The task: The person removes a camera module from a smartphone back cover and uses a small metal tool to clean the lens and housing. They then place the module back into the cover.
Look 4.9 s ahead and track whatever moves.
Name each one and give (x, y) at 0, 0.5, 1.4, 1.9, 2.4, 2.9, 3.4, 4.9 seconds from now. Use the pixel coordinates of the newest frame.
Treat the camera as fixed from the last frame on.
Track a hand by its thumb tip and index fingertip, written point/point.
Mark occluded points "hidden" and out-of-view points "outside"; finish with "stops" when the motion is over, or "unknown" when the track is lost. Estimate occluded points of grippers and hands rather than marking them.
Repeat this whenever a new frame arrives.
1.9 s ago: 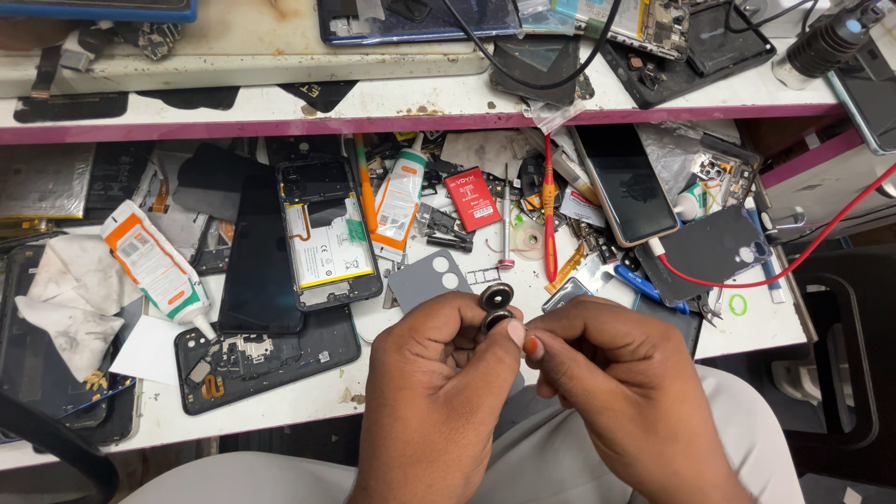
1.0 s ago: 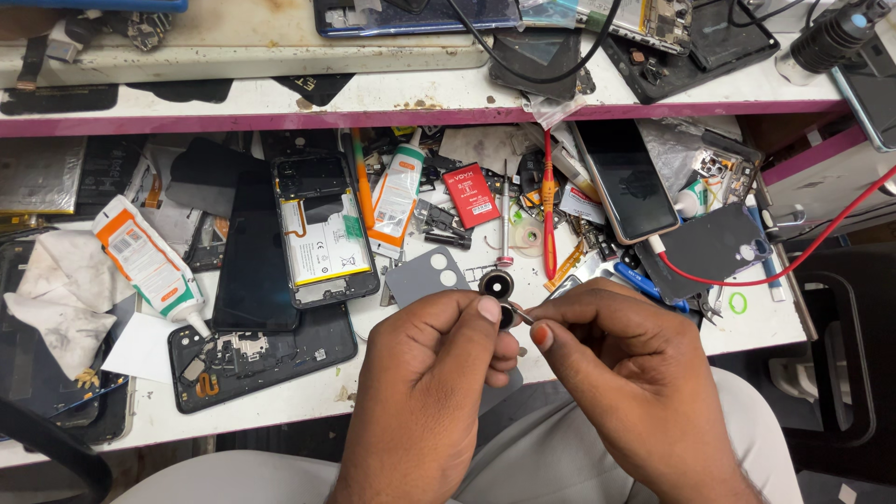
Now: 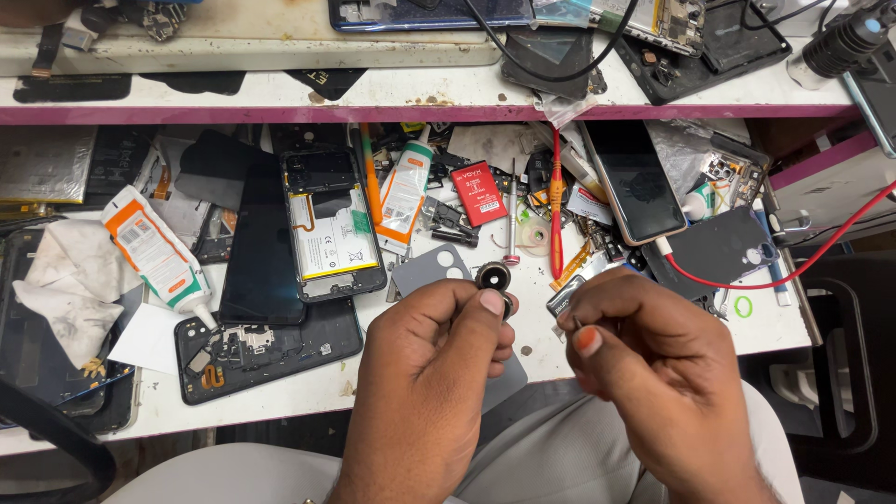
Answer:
dual-lens camera module: (496, 288) (500, 294) (475, 279) (506, 296) (513, 307) (524, 317) (522, 319) (518, 309)
small metal tweezers: (577, 323) hidden hidden (544, 331) (543, 330) (548, 334) (547, 335) (543, 329)
left hand: (493, 296)/(517, 323) (500, 305)/(518, 322) (456, 287)/(487, 301) (523, 324)/(531, 315) (528, 334)/(531, 333) (539, 339)/(538, 347) (545, 339)/(547, 351) (533, 331)/(538, 334)
right hand: (583, 334)/(571, 328) (636, 343)/(605, 340) (562, 397)/(514, 362) (550, 360)/(554, 323) (556, 350)/(554, 328) (558, 352)/(560, 340) (556, 354)/(561, 341) (557, 350)/(550, 328)

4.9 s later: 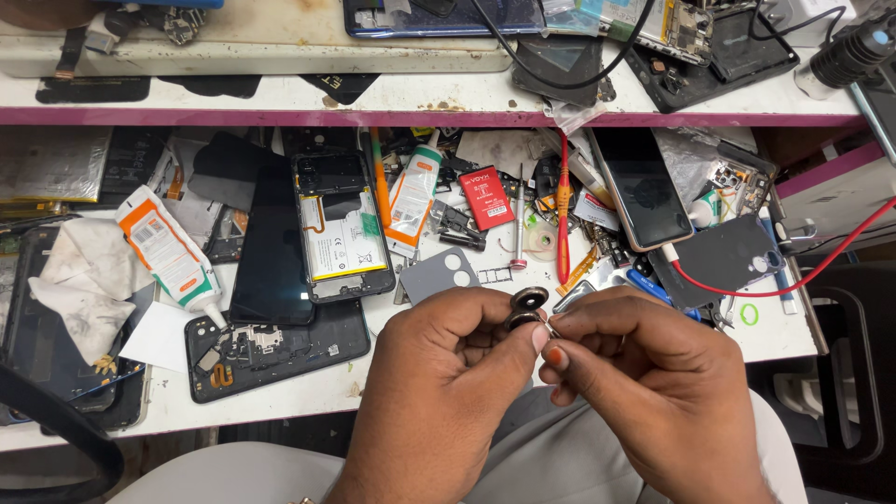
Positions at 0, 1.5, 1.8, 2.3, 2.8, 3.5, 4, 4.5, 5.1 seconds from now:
dual-lens camera module: (526, 309) (526, 286) (519, 296) (522, 294) (523, 299) (520, 289) (524, 293) (522, 301) (518, 307)
small metal tweezers: (550, 330) (571, 330) (562, 330) (558, 326) (560, 333) (576, 333) (573, 336) (542, 328) (540, 340)
left hand: (541, 332)/(546, 335) (526, 325)/(523, 258) (534, 335)/(528, 263) (538, 332)/(527, 263) (538, 332)/(526, 268) (537, 328)/(519, 257) (534, 333)/(523, 266) (531, 329)/(523, 292) (525, 331)/(521, 290)
right hand: (564, 352)/(558, 330) (558, 337)/(568, 323) (552, 337)/(553, 320) (559, 332)/(551, 317) (555, 341)/(557, 321) (558, 337)/(564, 317) (556, 341)/(559, 321) (552, 344)/(558, 328) (544, 355)/(539, 361)

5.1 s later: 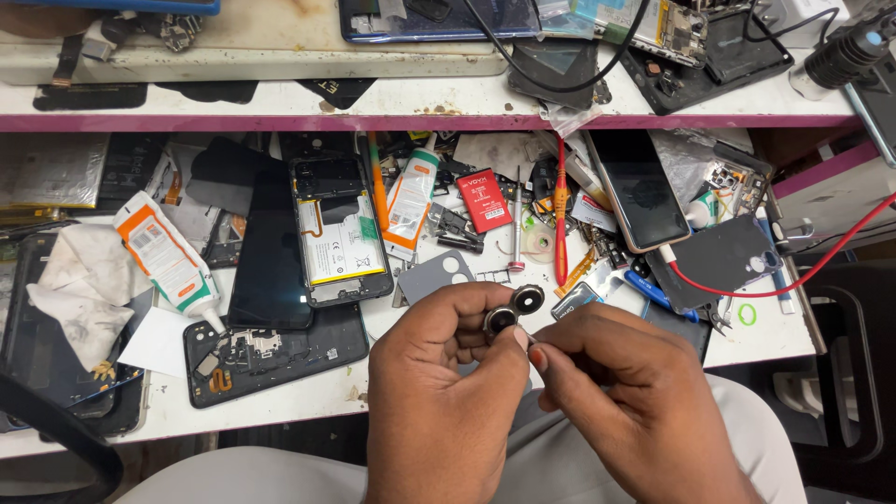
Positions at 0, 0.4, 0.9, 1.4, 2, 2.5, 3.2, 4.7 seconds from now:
dual-lens camera module: (514, 309) (510, 309) (523, 293) (524, 291) (531, 299) (535, 302) (536, 302) (526, 303)
small metal tweezers: (536, 343) (540, 344) (570, 344) (562, 338) (568, 341) (567, 341) (556, 333) (557, 336)
left hand: (521, 333)/(517, 293) (518, 330)/(516, 298) (533, 326)/(523, 275) (539, 319)/(529, 260) (538, 326)/(530, 272) (533, 329)/(531, 280) (534, 332)/(531, 282) (525, 329)/(525, 279)
right hand: (541, 357)/(536, 364) (539, 354)/(544, 342) (556, 343)/(558, 329) (550, 346)/(554, 330) (546, 343)/(557, 317) (542, 345)/(553, 331) (544, 337)/(558, 329) (543, 346)/(553, 330)

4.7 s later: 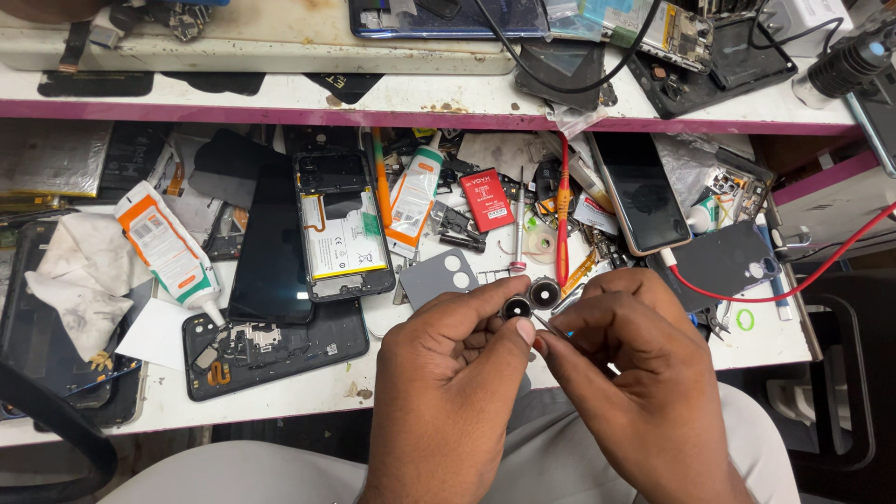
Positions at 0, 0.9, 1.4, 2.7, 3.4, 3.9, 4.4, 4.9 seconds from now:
dual-lens camera module: (531, 301) (527, 298) (501, 281) (514, 283) (514, 277) (514, 272) (529, 291) (534, 298)
small metal tweezers: (560, 335) (557, 329) (570, 324) (542, 329) (563, 337) (600, 303) (574, 334) (575, 331)
left hand: (530, 326)/(530, 277) (525, 325)/(526, 286) (501, 313)/(499, 272) (517, 325)/(518, 302) (464, 349)/(459, 333) (490, 322)/(512, 303) (524, 322)/(521, 274) (522, 337)/(518, 291)
right hand: (546, 345)/(556, 329) (557, 346)/(557, 325) (559, 340)/(571, 323) (555, 346)/(552, 331) (581, 342)/(579, 345) (611, 317)/(607, 299) (559, 347)/(580, 322) (560, 341)/(576, 321)

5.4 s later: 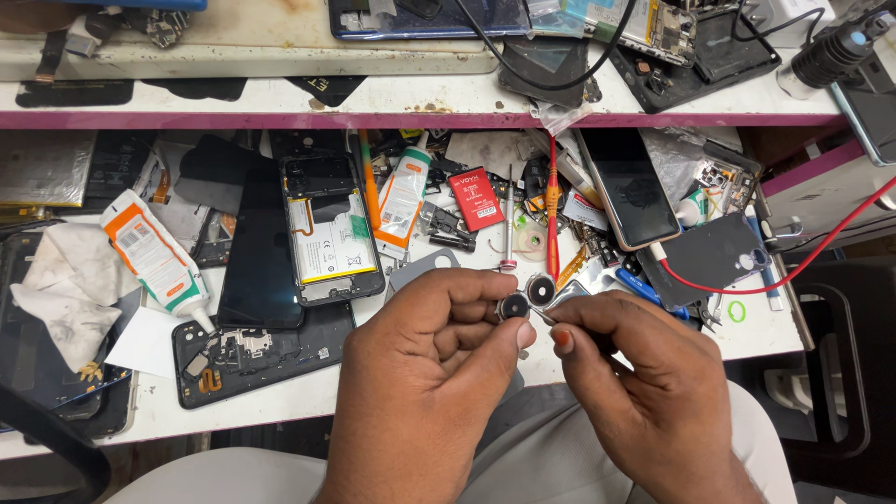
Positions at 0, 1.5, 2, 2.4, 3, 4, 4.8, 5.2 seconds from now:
dual-lens camera module: (528, 297) (518, 300) (516, 306) (505, 316) stops
small metal tweezers: (552, 323) (551, 320) (544, 315) (535, 325) stops
left hand: (525, 331)/(515, 292) (526, 327)/(513, 304) (528, 340)/(503, 311) (528, 338)/(521, 286) (518, 331)/(514, 288) (507, 329)/(508, 287) stops
right hand: (562, 334)/(564, 324) (547, 333)/(563, 314) (555, 323)/(554, 316) (552, 333)/(544, 319) (546, 337)/(545, 314) (550, 336)/(537, 316) (542, 344)/(548, 317) (557, 338)/(541, 318)

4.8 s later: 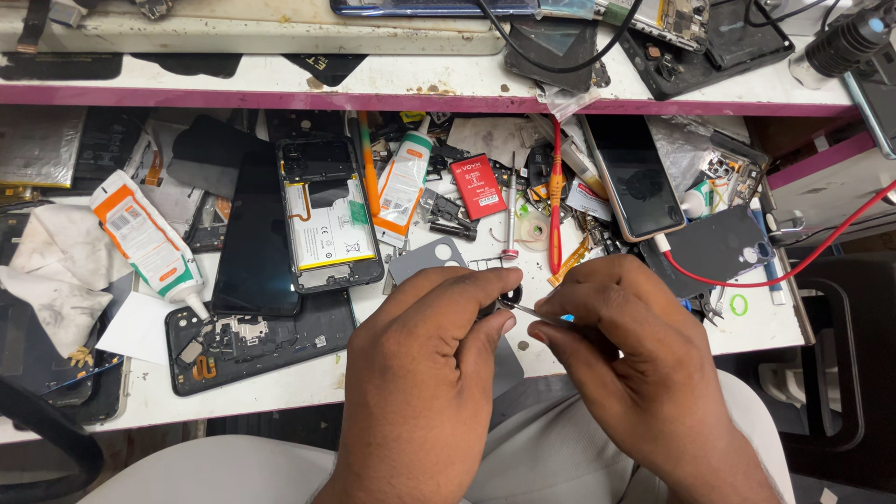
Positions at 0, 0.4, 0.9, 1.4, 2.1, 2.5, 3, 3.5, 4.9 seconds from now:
right hand: (543, 335)/(550, 307) (558, 329)/(542, 308) (555, 330)/(541, 309) (555, 330)/(538, 304) (556, 320)/(541, 297) (544, 327)/(550, 308) (555, 320)/(545, 298) (551, 321)/(547, 308) (546, 328)/(537, 320)

